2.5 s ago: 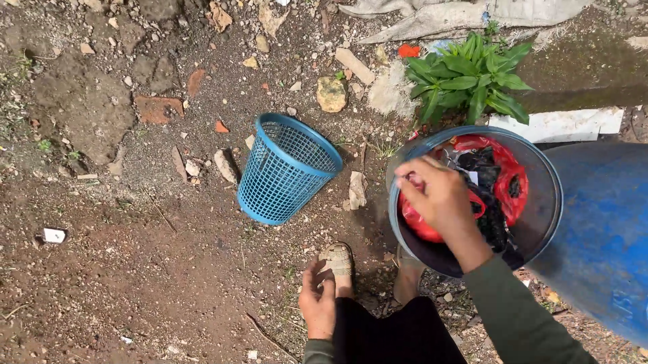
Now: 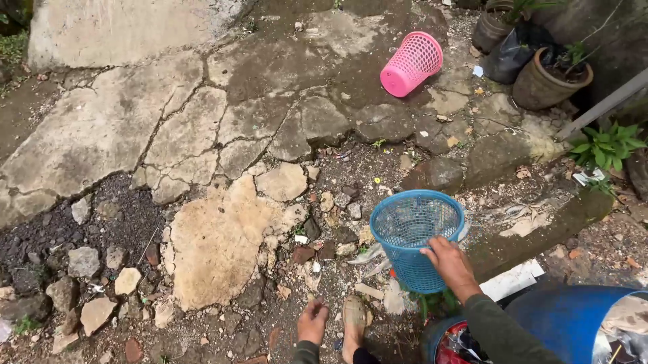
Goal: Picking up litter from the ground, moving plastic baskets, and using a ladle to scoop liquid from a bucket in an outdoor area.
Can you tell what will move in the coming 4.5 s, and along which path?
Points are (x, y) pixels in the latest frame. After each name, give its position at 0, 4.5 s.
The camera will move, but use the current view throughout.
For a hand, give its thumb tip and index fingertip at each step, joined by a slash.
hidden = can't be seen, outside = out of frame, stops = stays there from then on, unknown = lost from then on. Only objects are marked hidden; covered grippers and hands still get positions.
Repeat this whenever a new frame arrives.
blue plastic mesh basket: (417, 238) outside
pink plastic mesh basket: (411, 64) outside
left hand: (328, 308)/(325, 298) outside
right hand: (423, 251)/(431, 250) outside

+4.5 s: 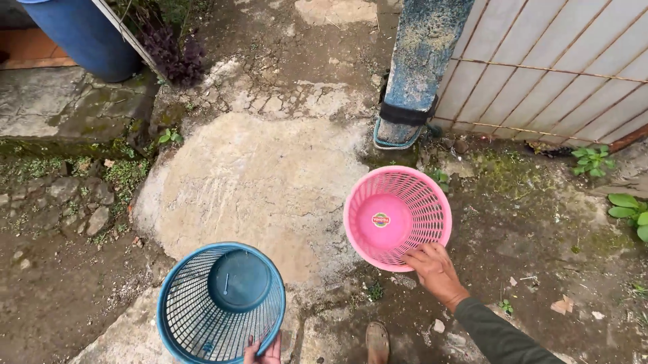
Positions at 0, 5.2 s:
right hand: (418, 265)/(400, 255) outside

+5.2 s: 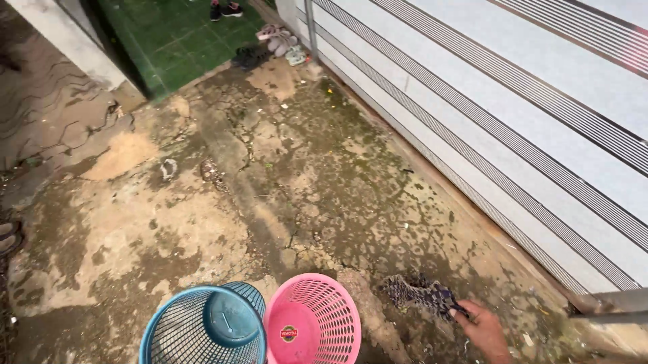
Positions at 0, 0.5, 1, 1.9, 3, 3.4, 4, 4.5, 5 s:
pink plastic mesh basket: hidden hidden (82, 236) outside outside outside outside outside outside
dark woven rag with yellow patch: (420, 296) (256, 219) (143, 162) outside outside outside outside outside outside
right hand: (452, 308)/(455, 302) (276, 189)/(281, 179) (124, 138)/(130, 134) outside outside outside outside outside outside

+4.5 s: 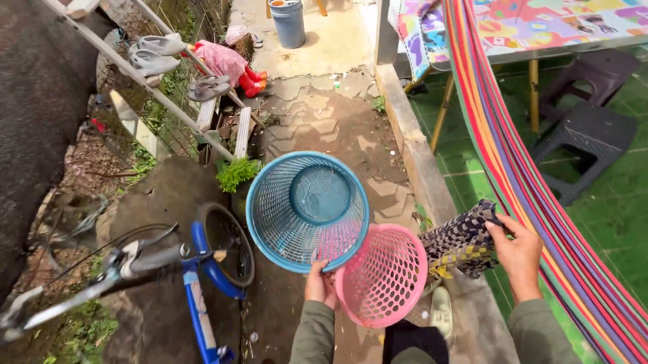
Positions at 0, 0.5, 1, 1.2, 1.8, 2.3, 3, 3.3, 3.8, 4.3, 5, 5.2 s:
blue plastic mesh basket: (309, 210) (282, 112) (264, 32) (265, 8) outside outside outside outside outside outside outside outside
pink plastic mesh basket: (381, 275) (343, 148) (315, 59) (313, 32) (323, 9) outside outside outside outside outside outside outside
dark woven rag with yellow patch: (459, 243) (406, 119) (366, 50) (357, 30) outside outside outside outside outside outside outside outside
left hand: (327, 261)/(326, 262) (303, 143)/(296, 140) (283, 54)/(281, 53) (283, 31)/(281, 31) (298, 2)/(297, 5) outside outside outside outside outside outside outside
right hand: (487, 225)/(495, 215) (415, 95)/(419, 93) (384, 26)/(391, 24) (376, 11)/(382, 10) outside outside outside outside outside outside outside outside

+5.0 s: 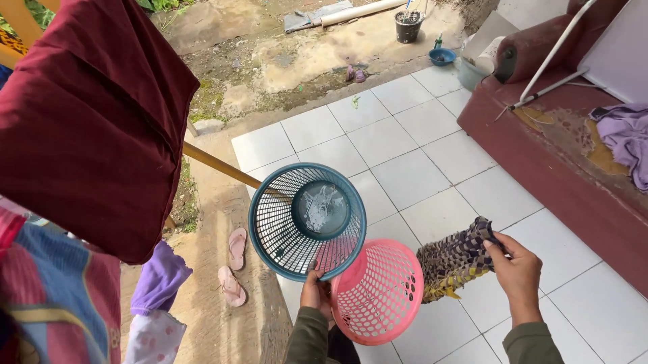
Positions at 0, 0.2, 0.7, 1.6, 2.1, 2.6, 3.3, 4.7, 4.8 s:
blue plastic mesh basket: (308, 220) (301, 171) (274, 102) (206, 47) (193, 49) (210, 76) (329, 189) outside outside
pink plastic mesh basket: (377, 291) (361, 229) (328, 139) (251, 56) (236, 53) (256, 61) (330, 140) outside outside
dark woven rag with yellow patch: (456, 261) (430, 200) (386, 114) (281, 44) (240, 28) (232, 43) (260, 129) outside outside
left hand: (322, 272)/(320, 259) (313, 213)/(314, 205) (289, 133)/(289, 132) (224, 58)/(229, 62) (213, 61)/(215, 63) (238, 77)/(239, 81) (345, 163)/(341, 170) outside outside
right hand: (487, 244)/(493, 234) (460, 178)/(466, 172) (403, 79)/(408, 75) (283, 19)/(284, 17) (240, 4)/(239, 2) (224, 23)/(219, 22) (232, 104)/(223, 108) outside outside

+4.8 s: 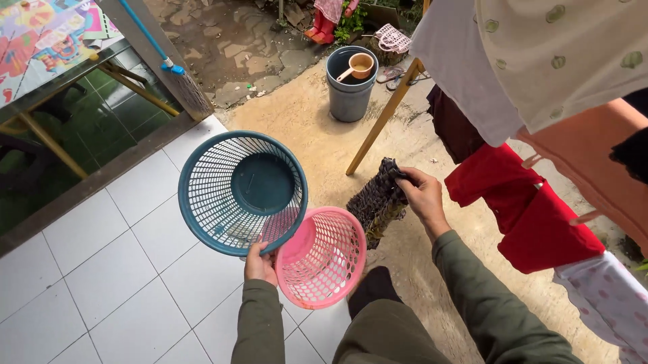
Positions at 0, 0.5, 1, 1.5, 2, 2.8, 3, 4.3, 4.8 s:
blue plastic mesh basket: (244, 192) (219, 100) (252, 34) outside (269, 18) (285, 51) (282, 64) (274, 78) (289, 88)
pink plastic mesh basket: (320, 257) (287, 151) (292, 84) (296, 45) (297, 55) (319, 72) (318, 81) (318, 69) (283, 50)
dark woven rag with yellow patch: (378, 202) (348, 121) (356, 97) (344, 105) (341, 115) (338, 120) stops
left hand: (264, 240)/(272, 244) (240, 138)/(238, 137) (257, 62)/(262, 70) (268, 24)/(272, 33) (272, 36)/(276, 46) (293, 64)/(300, 74) (291, 76)/(299, 84) (306, 63)/(303, 58) (271, 60)/(263, 57)
right hand: (398, 181)/(395, 171) (357, 82)/(360, 76) (350, 58)/(354, 51) (339, 58)/(345, 59) (340, 64)/(345, 65) (327, 73)/(332, 74) (325, 74)/(330, 76) (286, 85)/(297, 93) (300, 90)/(307, 94)

